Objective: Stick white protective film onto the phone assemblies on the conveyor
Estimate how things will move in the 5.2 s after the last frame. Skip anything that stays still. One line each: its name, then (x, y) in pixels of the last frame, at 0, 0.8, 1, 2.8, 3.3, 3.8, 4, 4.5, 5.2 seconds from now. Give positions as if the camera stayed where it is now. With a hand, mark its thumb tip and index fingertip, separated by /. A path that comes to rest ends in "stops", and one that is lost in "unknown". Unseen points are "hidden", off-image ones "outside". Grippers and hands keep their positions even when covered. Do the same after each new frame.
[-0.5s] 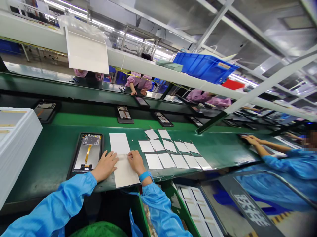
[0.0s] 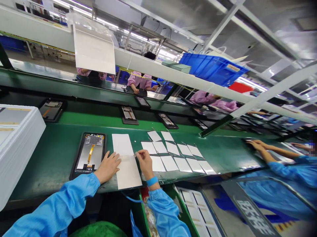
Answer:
flat white battery with black edge: hidden outside outside outside outside outside outside (94, 174) (109, 182)
small grey tape strip: (131, 157) (87, 147) (87, 145) hidden hidden hidden hidden hidden hidden
tan adhesive backing strip: hidden hidden hidden hidden hidden hidden (16, 124) (105, 169) (110, 186)
tan adhesive backing strip: hidden outside outside outside outside outside outside (84, 181) (101, 190)
left hand: (118, 168)/(122, 161) (80, 155)/(87, 150) (82, 153)/(89, 148) (86, 151)/(92, 143) (83, 142)/(85, 133) outside (1, 140)/outside (94, 166)/(95, 163) (108, 169)/(111, 163)
right hand: (138, 153)/(138, 153) (92, 141)/(95, 139) (93, 141)/(95, 139) (116, 174)/(114, 171) unknown

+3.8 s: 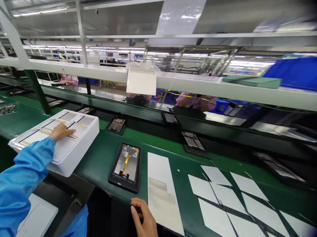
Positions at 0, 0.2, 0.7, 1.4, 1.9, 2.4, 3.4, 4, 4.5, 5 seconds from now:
flat white battery with black edge: (72, 132) (82, 130) (125, 182) (137, 198) (143, 218) (153, 236) (106, 173) (104, 168) (124, 163) (126, 163)
tan adhesive backing strip: hidden (89, 124) (135, 183) (137, 201) hidden hidden hidden hidden hidden hidden
tan adhesive backing strip: (75, 138) (77, 140) (116, 184) (128, 202) (140, 211) hidden hidden hidden hidden hidden
left hand: (76, 129)/(69, 128) (82, 131)/(78, 127) (126, 174)/(127, 173) (138, 184)/(143, 181) (142, 189)/(156, 201) (151, 201)/(166, 215) (102, 169)/(102, 164) (104, 162)/(103, 157) (123, 161)/(120, 154) (125, 161)/(122, 154)
right hand: (134, 206)/(131, 205) (137, 200)/(133, 198) (141, 202)/(133, 196) (138, 217)/(130, 212) (156, 224)/(151, 223) outside (124, 168)/(125, 164) (125, 171)/(124, 163) (139, 156)/(136, 155) (140, 160)/(139, 159)

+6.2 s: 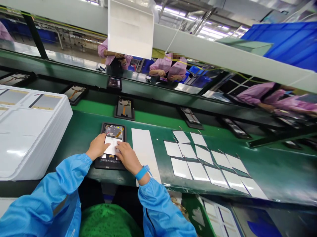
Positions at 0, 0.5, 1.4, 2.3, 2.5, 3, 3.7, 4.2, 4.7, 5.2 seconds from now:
black phone assembly with orange ribbon cable: (111, 146) (111, 146) hidden (121, 104) stops
black phone assembly with orange ribbon cable: (124, 108) (124, 108) (124, 108) (127, 127) (118, 155) (113, 159) (114, 155) stops
flat white battery with black edge: (112, 146) (111, 147) hidden (121, 105) stops
small grey tape strip: hidden hidden hidden hidden hidden (145, 155) (145, 155) (146, 155) (156, 154) (107, 155)
left hand: (108, 144)/(108, 140) (108, 144)/(100, 133) unknown
right hand: (117, 153)/(115, 148) (117, 154)/(116, 148) (156, 126)/(155, 122) (167, 152)/(162, 144) (154, 176)/(148, 169) (130, 169)/(126, 163) (154, 158)/(151, 155) (152, 158)/(148, 153) (158, 152)/(157, 154) (114, 145)/(114, 147)

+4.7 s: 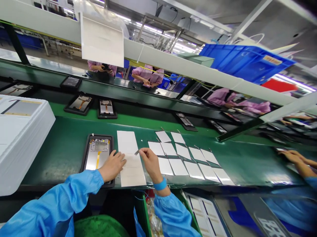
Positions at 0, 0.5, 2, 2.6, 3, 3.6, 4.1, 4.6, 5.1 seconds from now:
flat white battery with black edge: (22, 107) (22, 107) (22, 107) (22, 107) (44, 127) (80, 160) (97, 173) (104, 185) (108, 178)
small grey tape strip: (137, 152) (91, 158) hidden hidden hidden hidden hidden hidden hidden
tan adhesive backing strip: hidden hidden hidden hidden hidden (93, 158) (108, 171) (127, 175) (108, 187)
tan adhesive backing strip: hidden hidden hidden hidden hidden (65, 171) (87, 182) (91, 192) (100, 189)
left hand: (123, 168)/(127, 163) (88, 169)/(95, 165) (93, 157)/(98, 152) (6, 150)/(18, 138) unknown
right hand: (140, 151)/(139, 152) (99, 148)/(99, 150) (99, 176)/(96, 172) (98, 168)/(96, 169) (102, 164)/(100, 164) (104, 177)/(98, 172) (115, 189)/(108, 182) (137, 178)/(134, 179) (106, 203)/(99, 202)

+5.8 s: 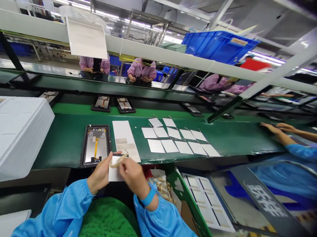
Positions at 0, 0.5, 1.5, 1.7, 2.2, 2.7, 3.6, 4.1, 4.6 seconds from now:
flat white battery with black edge: (117, 168) (128, 172) (68, 162) (71, 162) (96, 146) stops
left hand: (113, 152)/(121, 152) (120, 156)/(129, 155) (62, 159)/(59, 154) (65, 156)/(65, 155) (94, 140)/(89, 139) (95, 141)/(90, 139) (94, 142)/(91, 140) stops
right hand: (125, 166)/(122, 168) (144, 181)/(143, 171) (96, 157)/(95, 147) (98, 150)/(96, 152) (112, 131)/(110, 132) (111, 136)/(109, 138) (104, 147)/(100, 146) (104, 150)/(101, 147) (104, 151)/(101, 147)

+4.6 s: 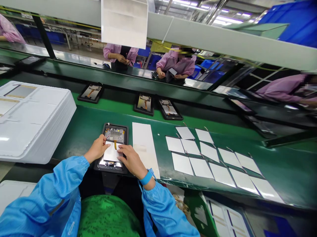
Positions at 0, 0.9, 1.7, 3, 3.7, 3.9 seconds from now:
black phone assembly with orange ribbon cable: (113, 148) (113, 148) (113, 147) (132, 102) stops
black phone assembly with orange ribbon cable: (144, 103) (144, 103) (144, 103) (165, 102) (127, 137) (111, 150)
flat white battery with black edge: (112, 151) (113, 152) (113, 151) (132, 104) stops
left hand: (109, 145)/(106, 142) (108, 145)/(106, 143) (106, 146)/(102, 136) (160, 107)/(155, 104) (106, 140)/(98, 128) (100, 151)/(95, 140)
right hand: (119, 157)/(117, 152) (119, 157)/(116, 153) (125, 156)/(126, 147) (169, 117)/(172, 115) (183, 166)/(181, 161) (153, 163)/(150, 157)

